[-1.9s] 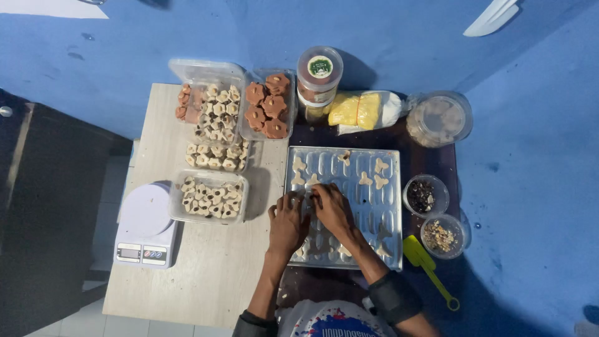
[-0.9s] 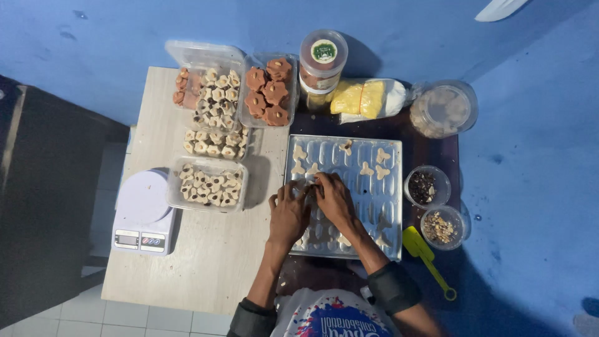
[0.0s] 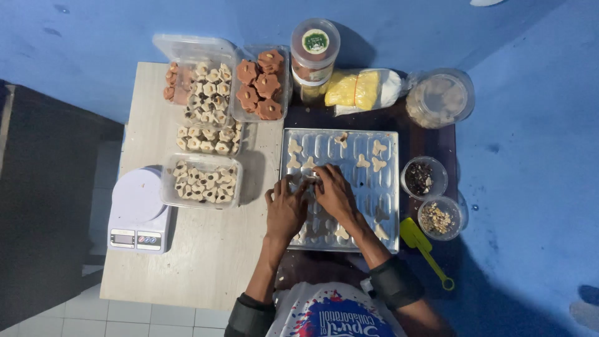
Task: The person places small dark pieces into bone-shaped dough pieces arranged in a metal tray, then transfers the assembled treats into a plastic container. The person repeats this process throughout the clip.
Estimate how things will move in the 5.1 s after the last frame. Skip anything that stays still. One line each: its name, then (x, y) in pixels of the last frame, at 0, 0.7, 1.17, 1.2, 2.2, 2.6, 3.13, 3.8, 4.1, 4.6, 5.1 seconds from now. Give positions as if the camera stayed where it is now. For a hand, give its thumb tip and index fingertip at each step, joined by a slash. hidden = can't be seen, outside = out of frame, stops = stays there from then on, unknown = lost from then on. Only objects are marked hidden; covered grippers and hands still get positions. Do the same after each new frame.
pale three-lobed dough piece with dark center: (312, 177) (312, 177) (312, 177) (312, 177) (311, 179) (311, 180) (309, 181) (285, 177) (236, 179) (195, 178) (183, 179)
left hand: (305, 200)/(308, 179) (305, 203)/(305, 177) (305, 202)/(305, 177) (305, 202)/(305, 177) (305, 202)/(301, 181) (306, 203)/(301, 184) (306, 204)/(300, 184) (281, 197)/(278, 177) (248, 207)/(242, 191) (205, 219)/(202, 205) (204, 224)/(201, 209)
right hand: (317, 185)/(314, 168) (314, 182)/(313, 169) (312, 181)/(313, 170) (312, 182)/(313, 170) (317, 186)/(314, 174) (315, 187)/(313, 177) (314, 186)/(314, 177) (296, 177)/(296, 168) (256, 175)/(255, 164) (210, 172)/(212, 163) (208, 171)/(208, 164)

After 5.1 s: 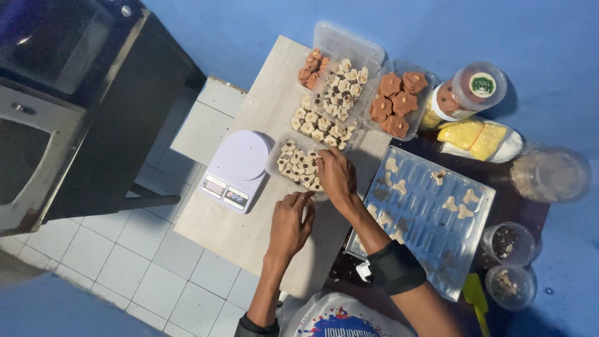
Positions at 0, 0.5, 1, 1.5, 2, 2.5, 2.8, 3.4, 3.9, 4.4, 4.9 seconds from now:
left hand: (312, 208)/(313, 193) (321, 211)/(322, 196) (393, 220)/(400, 209) (445, 227)/(452, 216) (431, 220)/(436, 208) (434, 223)/(439, 210) (433, 223)/(438, 210) (432, 226)/(440, 214) (429, 226)/(438, 213) stops
right hand: (320, 160)/(321, 153) (322, 170)/(323, 157) (429, 202)/(436, 189) (524, 243)/(531, 234) (503, 230)/(510, 224) (498, 229)/(502, 226) (513, 233)/(518, 232) (509, 236)/(509, 232) (508, 239)/(513, 231) (506, 244)/(512, 232) (499, 236)/(503, 225)

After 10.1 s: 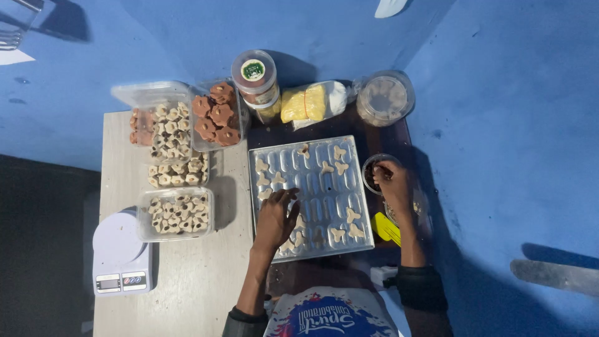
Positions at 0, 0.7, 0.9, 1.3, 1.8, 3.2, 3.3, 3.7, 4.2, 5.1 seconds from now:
small dark chocolate chip: hidden hidden hidden hidden (374, 166) (336, 170) (335, 173) (305, 177) (279, 177) (272, 172)
left hand: (296, 204)/(297, 190) (296, 204)/(295, 190) (295, 204)/(296, 190) (296, 204)/(296, 190) (296, 204)/(296, 190) (300, 205)/(300, 192) (298, 205)/(297, 192) (285, 203)/(282, 190) (267, 206)/(260, 190) (266, 210)/(257, 191)
right hand: (376, 169)/(375, 166) (373, 168)/(379, 169) (385, 167)/(383, 161) (379, 166)/(379, 165) (375, 170)/(376, 165) (340, 177)/(337, 171) (336, 177)/(334, 177) (304, 185)/(303, 178) (278, 182)/(280, 180) (276, 172)/(271, 169)

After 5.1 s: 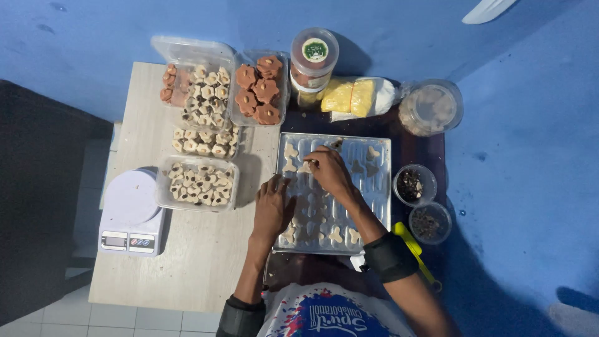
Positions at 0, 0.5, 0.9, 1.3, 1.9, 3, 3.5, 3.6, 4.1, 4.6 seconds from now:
right hand: (310, 163)/(306, 158) (308, 167)/(308, 165) (307, 170)/(307, 166) (306, 168)/(309, 166) (306, 170)/(307, 168) (306, 169)/(306, 159) (308, 169)/(306, 159) (307, 169)/(306, 158) (305, 175)/(306, 157) (306, 174)/(307, 159)

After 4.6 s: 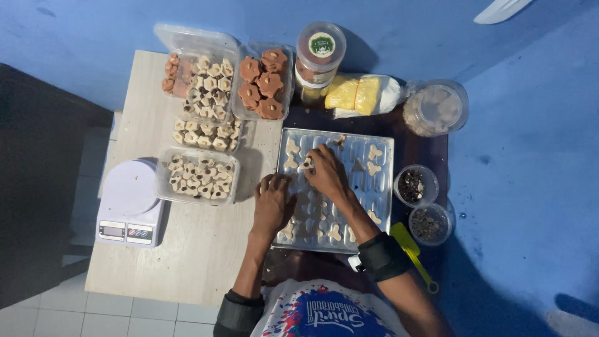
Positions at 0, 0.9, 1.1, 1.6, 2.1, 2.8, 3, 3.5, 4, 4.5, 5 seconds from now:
pale three-lobed dough piece: (307, 164) (308, 166) (311, 166) (310, 165) (304, 168) (292, 173) stops
left hand: (294, 198)/(289, 178) (294, 198)/(288, 178) (294, 198)/(288, 178) (295, 198)/(289, 178) (290, 183)/(284, 165) (291, 177)/(292, 172) (291, 177)/(293, 173) (289, 176)/(292, 172) (292, 180)/(293, 172) stops
right hand: (308, 171)/(309, 156) (308, 172)/(309, 158) (316, 170)/(314, 152) (313, 172)/(313, 156) (309, 176)/(311, 158) (296, 187)/(297, 166) (295, 186)/(295, 167) (296, 186)/(294, 175) (295, 187)/(294, 171) (296, 187)/(294, 175) (297, 185)/(298, 168)

